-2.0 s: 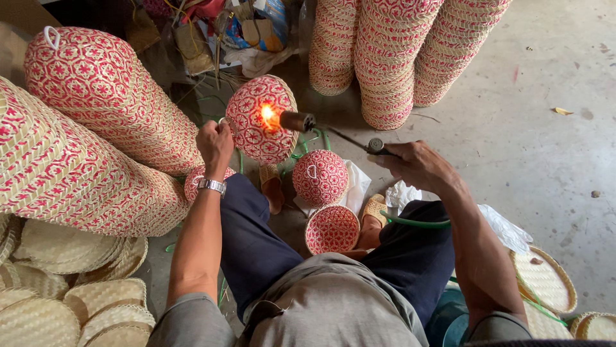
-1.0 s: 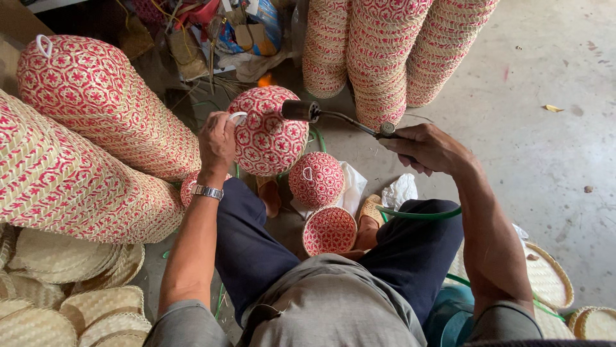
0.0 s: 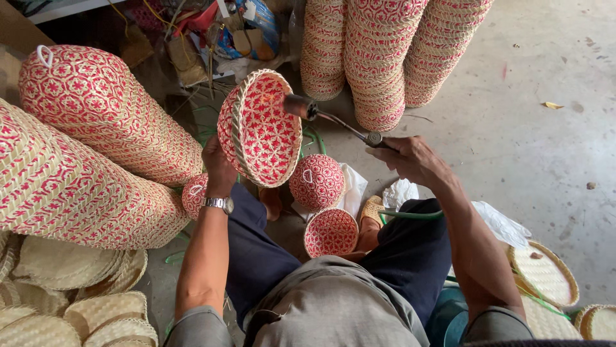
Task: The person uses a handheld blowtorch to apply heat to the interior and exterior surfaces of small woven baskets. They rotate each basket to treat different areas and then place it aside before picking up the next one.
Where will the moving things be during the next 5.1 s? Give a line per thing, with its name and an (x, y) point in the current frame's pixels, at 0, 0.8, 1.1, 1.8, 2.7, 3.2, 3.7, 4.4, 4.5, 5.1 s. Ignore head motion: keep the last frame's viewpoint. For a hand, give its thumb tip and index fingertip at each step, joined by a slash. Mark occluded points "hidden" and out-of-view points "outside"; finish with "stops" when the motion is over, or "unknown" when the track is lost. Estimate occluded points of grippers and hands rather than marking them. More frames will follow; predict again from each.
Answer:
gas blowtorch with green hose: (346, 126) (340, 150) (341, 153) (352, 157) (350, 142) (354, 153) (344, 151) (353, 157) (352, 153) (348, 141)
red-patterned woven dome basket with loop: (260, 128) (269, 127) (269, 128) (261, 113) (279, 155) (270, 155) (266, 144) (263, 164) (266, 166) (256, 142)
left hand: (226, 136)/(228, 133) (238, 134)/(240, 126) (236, 134)/(239, 127) (226, 135)/(228, 139) (255, 141)/(251, 138) (253, 134)/(251, 123) (251, 133)/(250, 125) (245, 133)/(247, 133) (245, 133)/(247, 135) (251, 140)/(249, 127)
right hand: (373, 154)/(383, 162) (368, 164)/(370, 162) (367, 168)/(372, 170) (387, 169)/(396, 181) (374, 164)/(385, 177) (383, 170)/(395, 185) (370, 167)/(377, 181) (380, 170)/(388, 184) (380, 170)/(388, 184) (371, 163)/(380, 178)

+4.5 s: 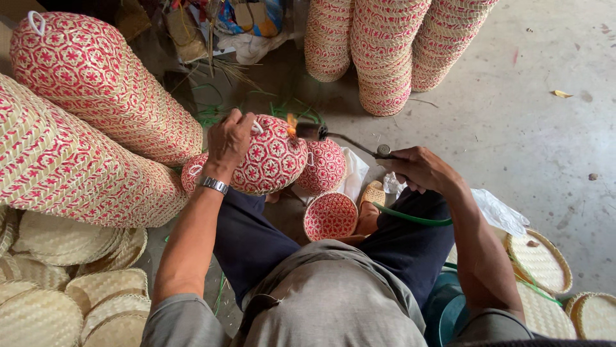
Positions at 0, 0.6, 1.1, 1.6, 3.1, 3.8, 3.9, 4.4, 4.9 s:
gas blowtorch with green hose: (356, 144) (352, 131) (361, 123) (337, 108) (306, 109) (326, 104) (328, 101) (346, 93) (317, 95)
red-patterned woven dome basket with loop: (267, 154) (257, 129) (243, 139) (189, 153) (180, 171) stops
red-patterned woven dome basket with loop: (322, 166) (322, 166) (322, 166) (322, 166) (322, 166) (301, 162) (299, 157) (278, 132) (265, 154)
red-patterned woven bowl basket: hidden hidden hidden hidden hidden hidden hidden (311, 113) (301, 132)
red-patterned woven bowl basket: hidden hidden hidden hidden hidden hidden hidden (303, 117) (286, 136)
left hand: (246, 119)/(248, 122) (252, 127)/(250, 113) (197, 124)/(196, 118) (134, 159)/(134, 156) (200, 127)/(196, 121) (289, 141)/(286, 146) (287, 135)/(283, 140) (231, 115)/(237, 122) (215, 150)/(221, 155)
right hand: (384, 162)/(391, 176) (375, 154)/(384, 170) (384, 144)/(396, 161) (358, 139)/(365, 153) (318, 132)/(322, 145) (336, 130)/(341, 145) (338, 129)/(343, 145) (335, 134)/(340, 143) (296, 152)/(301, 149)

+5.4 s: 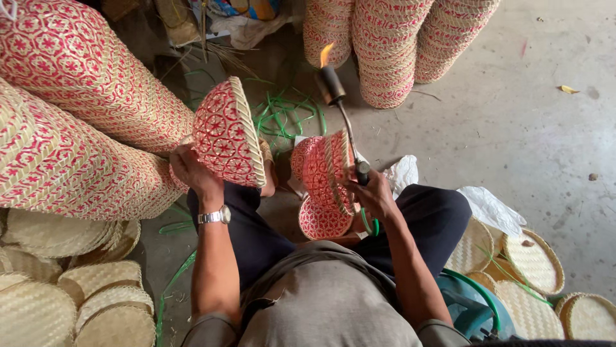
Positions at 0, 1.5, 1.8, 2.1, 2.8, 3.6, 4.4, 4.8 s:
gas blowtorch with green hose: (349, 130) (347, 128) (354, 127) (359, 130) (356, 122) (352, 129) (342, 152) (345, 146)
red-patterned woven dome basket with loop: (228, 133) (220, 118) (216, 122) (216, 130) (215, 133) (202, 101) (208, 73) (218, 81)
red-patterned woven bowl basket: (337, 172) (341, 209) stops
left hand: (181, 150)/(191, 152) (153, 91)/(168, 95) (156, 86)/(170, 87) (158, 87)/(173, 88) (178, 109)/(190, 106) (185, 106)/(198, 99) (173, 106)/(182, 96) (177, 107)/(183, 112)
right hand: (345, 178)/(353, 175) (381, 163)/(387, 170) (389, 158)/(398, 170) (398, 156)/(408, 171) (392, 152)/(405, 169) (386, 161)/(390, 168) (379, 172)/(376, 178) (380, 170)/(380, 181)

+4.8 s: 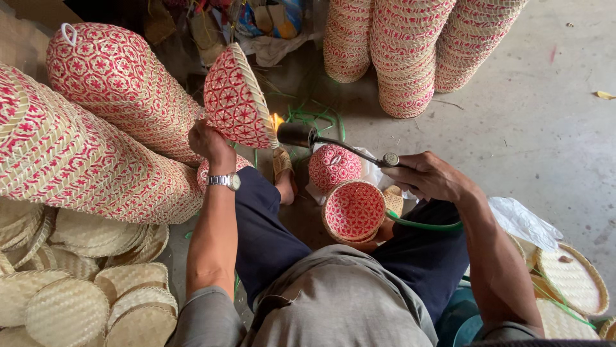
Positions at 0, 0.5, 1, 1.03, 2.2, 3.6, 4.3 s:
gas blowtorch with green hose: (354, 150) (355, 145) (352, 136) (349, 138) (365, 143) (360, 148) (375, 130)
red-patterned woven dome basket with loop: (239, 98) (247, 102) (256, 98) (257, 98) (286, 145) (285, 112) (283, 116)
left hand: (202, 122)/(206, 126) (213, 117)/(219, 122) (239, 111)/(238, 106) (241, 110)/(240, 106) (262, 112)/(262, 110) (269, 118)/(268, 111) (279, 147)/(287, 140)
right hand: (389, 173)/(391, 183) (385, 166)/(396, 180) (379, 158)/(394, 176) (379, 158)/(394, 177) (390, 163)/(401, 183) (387, 167)/(402, 189) (398, 154)/(413, 178)

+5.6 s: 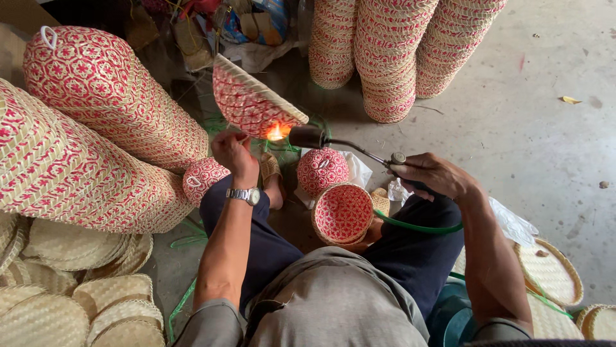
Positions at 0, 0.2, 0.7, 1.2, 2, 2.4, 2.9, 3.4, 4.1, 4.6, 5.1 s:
gas blowtorch with green hose: (362, 149) (365, 146) (370, 129) (331, 166) (378, 123) (362, 106) (346, 95) (332, 102) (349, 93) (356, 94) (358, 100)
red-patterned woven dome basket with loop: (256, 99) (258, 107) (268, 134) (274, 128) (206, 117) (187, 165) (192, 178) (193, 176) (203, 171) stops
red-patterned woven bowl basket: (344, 213) (344, 213) (344, 213) (344, 213) (344, 213) (344, 213) (344, 213) (344, 213) (344, 213) (334, 197) (309, 151)
left hand: (231, 133)/(230, 133) (226, 133)/(226, 131) (226, 126)/(231, 123) (231, 124)/(235, 121) (159, 129)/(159, 123) (168, 159)/(152, 147) (179, 168)/(168, 161) (183, 157)/(162, 147) (321, 183)/(308, 162) (309, 184)/(303, 177) (290, 171)/(293, 163)
right hand: (396, 167)/(398, 182) (396, 164)/(404, 182) (400, 153)/(407, 170) (365, 177)/(372, 180) (399, 154)/(405, 172) (379, 141)/(378, 145) (358, 131)/(360, 133) (344, 134)/(346, 136) (356, 128)/(358, 139) (365, 128)/(367, 139) (371, 134)/(375, 151)

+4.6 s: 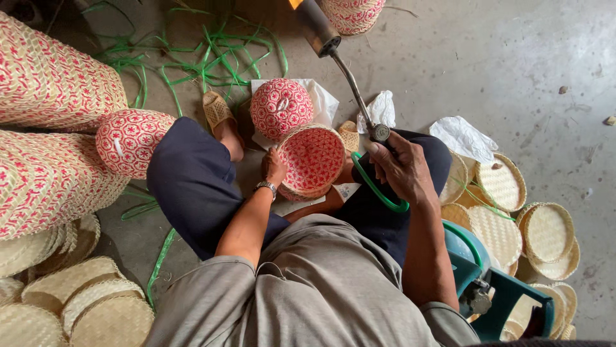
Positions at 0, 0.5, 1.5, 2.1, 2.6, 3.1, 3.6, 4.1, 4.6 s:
gas blowtorch with green hose: (354, 89) (357, 98) (334, 133) (342, 128) (345, 118) (311, 122) (327, 117) (289, 144) (363, 51)
red-patterned woven bowl basket: (311, 159) (279, 118) (195, 76) (211, 83) (233, 90) (252, 88) (243, 83) (247, 87) (286, 94)
left hand: (284, 159)/(276, 150) (265, 161)/(266, 148) (211, 148)/(195, 135) (211, 151)/(197, 137) (221, 152)/(212, 139) (236, 147)/(229, 136) (233, 147)/(226, 137) (247, 157)/(242, 142) (286, 184)/(285, 164)
right hand: (370, 143)/(370, 151) (376, 149)/(380, 165) (365, 175)/(365, 172) (368, 162)/(381, 169) (367, 153)/(380, 169) (341, 161)/(354, 162) (351, 162)/(359, 158) (327, 176)/(342, 173) (350, 124)/(362, 126)

